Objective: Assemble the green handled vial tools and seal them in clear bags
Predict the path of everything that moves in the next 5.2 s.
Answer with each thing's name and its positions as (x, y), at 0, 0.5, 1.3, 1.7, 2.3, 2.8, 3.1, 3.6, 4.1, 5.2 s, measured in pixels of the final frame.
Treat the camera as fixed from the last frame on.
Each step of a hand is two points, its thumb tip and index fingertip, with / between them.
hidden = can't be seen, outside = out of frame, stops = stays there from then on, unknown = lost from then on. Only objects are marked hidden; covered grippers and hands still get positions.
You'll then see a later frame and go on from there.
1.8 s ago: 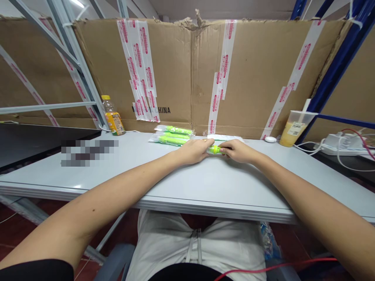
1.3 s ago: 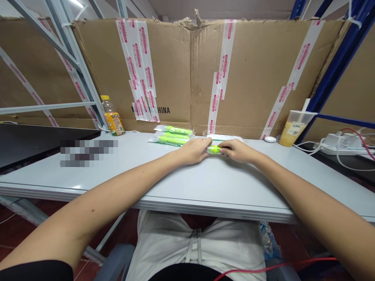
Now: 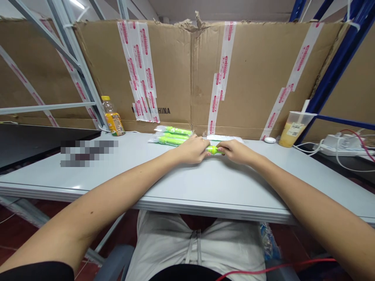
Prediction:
green handled vial tool: (215, 150) (213, 149) (214, 147) (214, 150) (212, 148) (216, 150) (213, 149) (214, 151) (212, 151) (194, 135)
left hand: (211, 154)/(207, 150) (212, 153)/(206, 151) (213, 149)/(205, 154) (209, 155)/(207, 151) (209, 154)/(205, 151) (209, 150)/(210, 146) (208, 153)/(206, 149) (208, 156)/(208, 150) (205, 156)/(204, 150) (187, 139)/(188, 133)
right hand: (219, 149)/(219, 154) (217, 149)/(216, 152) (214, 153)/(214, 148) (214, 153)/(220, 157) (214, 152)/(217, 151) (215, 150)/(222, 157) (214, 152)/(218, 155) (213, 153)/(216, 155) (228, 144)/(228, 137) (232, 150)/(227, 138)

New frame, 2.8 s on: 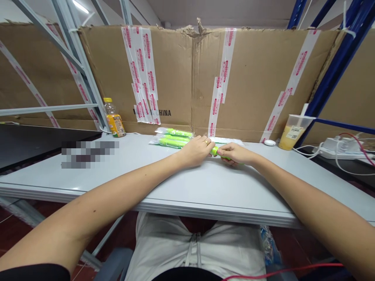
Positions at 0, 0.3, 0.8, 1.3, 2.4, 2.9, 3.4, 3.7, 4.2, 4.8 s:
green handled vial tool: (216, 152) (214, 151) (215, 153) (212, 154) (195, 137) (202, 137) (212, 141) (213, 142) (214, 144) (217, 144)
left hand: (210, 152)/(210, 149) (209, 156)/(207, 151) (209, 159)/(209, 152) (205, 158)/(205, 152) (188, 141)/(189, 135) (196, 142)/(194, 136) (202, 143)/(203, 137) (203, 144)/(204, 138) (205, 147)/(203, 140) (205, 143)/(206, 140)
right hand: (215, 152)/(222, 159) (214, 154)/(218, 157) (214, 155)/(217, 158) (228, 147)/(228, 140) (232, 152)/(227, 140) (226, 152)/(225, 139) (222, 149)/(224, 143) (221, 150)/(222, 143) stops

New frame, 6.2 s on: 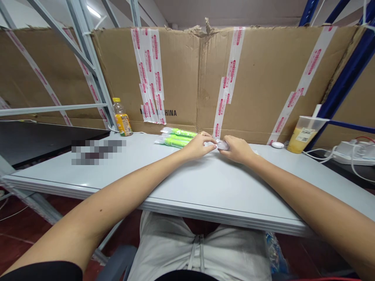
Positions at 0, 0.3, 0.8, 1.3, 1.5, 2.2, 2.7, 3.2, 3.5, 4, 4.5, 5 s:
green handled vial tool: (227, 146) (228, 151) (228, 161) (219, 162) (218, 164) (220, 168) stops
clear plastic bag: (232, 148) (223, 145) (230, 163) (222, 168) (222, 169) (223, 172) stops
left hand: (217, 147)/(218, 144) (218, 141)/(214, 141) (215, 135)/(212, 135) (214, 131)/(204, 127) (214, 134)/(208, 129) (217, 137)/(216, 137) (215, 137)/(215, 137) (212, 137)/(212, 136) (213, 137)/(213, 136) (214, 136)/(213, 133) stops
right hand: (221, 149)/(224, 146) (213, 147)/(220, 144) (212, 138)/(215, 142) (212, 136)/(215, 138) (213, 135)/(214, 139) (218, 139)/(219, 141) (218, 137)/(221, 140) (218, 137)/(219, 139) (219, 141)/(219, 138) (222, 139)/(220, 133) (222, 136)/(224, 134) (220, 138)/(221, 134)

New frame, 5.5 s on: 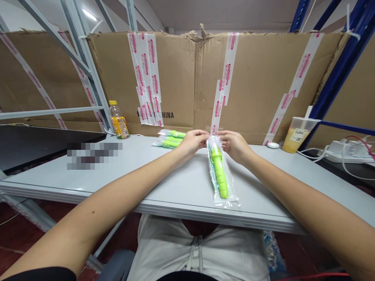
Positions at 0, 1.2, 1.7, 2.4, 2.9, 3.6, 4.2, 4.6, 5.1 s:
left hand: (210, 136)/(208, 135) (214, 140)/(216, 140) (216, 141)/(216, 140) (215, 139)/(214, 139) (216, 139)/(213, 140) (215, 137)/(207, 129) (212, 135)/(211, 137) (211, 135)/(210, 134) (211, 134)/(209, 132)
right hand: (219, 139)/(219, 134) (217, 140)/(220, 140) (217, 140)/(221, 141) (215, 136)/(218, 141) (214, 138)/(219, 141) (216, 141)/(218, 137) (218, 138)/(220, 136) (220, 137)/(222, 134) (221, 137)/(225, 135)

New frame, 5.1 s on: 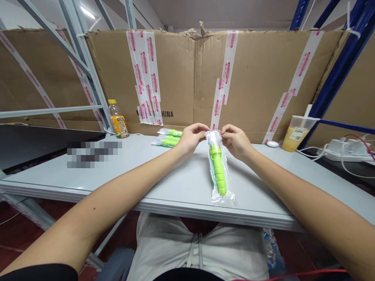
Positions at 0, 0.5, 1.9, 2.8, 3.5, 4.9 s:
green handled vial tool: (218, 165) (216, 166) (215, 170) (217, 170) (217, 169) (177, 134)
clear plastic bag: (220, 169) (218, 169) (216, 175) (218, 175) (220, 174) (180, 136)
left hand: (211, 133)/(208, 130) (209, 134)/(210, 133) (213, 132)/(215, 138) (214, 137)/(210, 144) (214, 135)/(213, 139) (178, 124)/(177, 125)
right hand: (220, 136)/(224, 134) (221, 137)/(224, 135) (219, 134)/(217, 142) (216, 137)/(216, 144) (215, 137)/(214, 144) (226, 149)/(227, 151)

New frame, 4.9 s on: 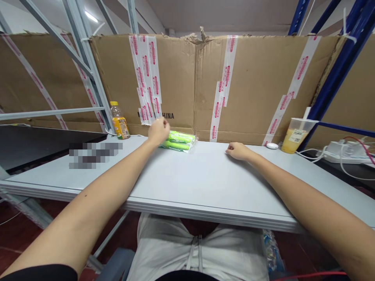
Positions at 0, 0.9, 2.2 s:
left hand: (178, 125)/(178, 127) (204, 158)/(206, 159) (204, 158)/(206, 159)

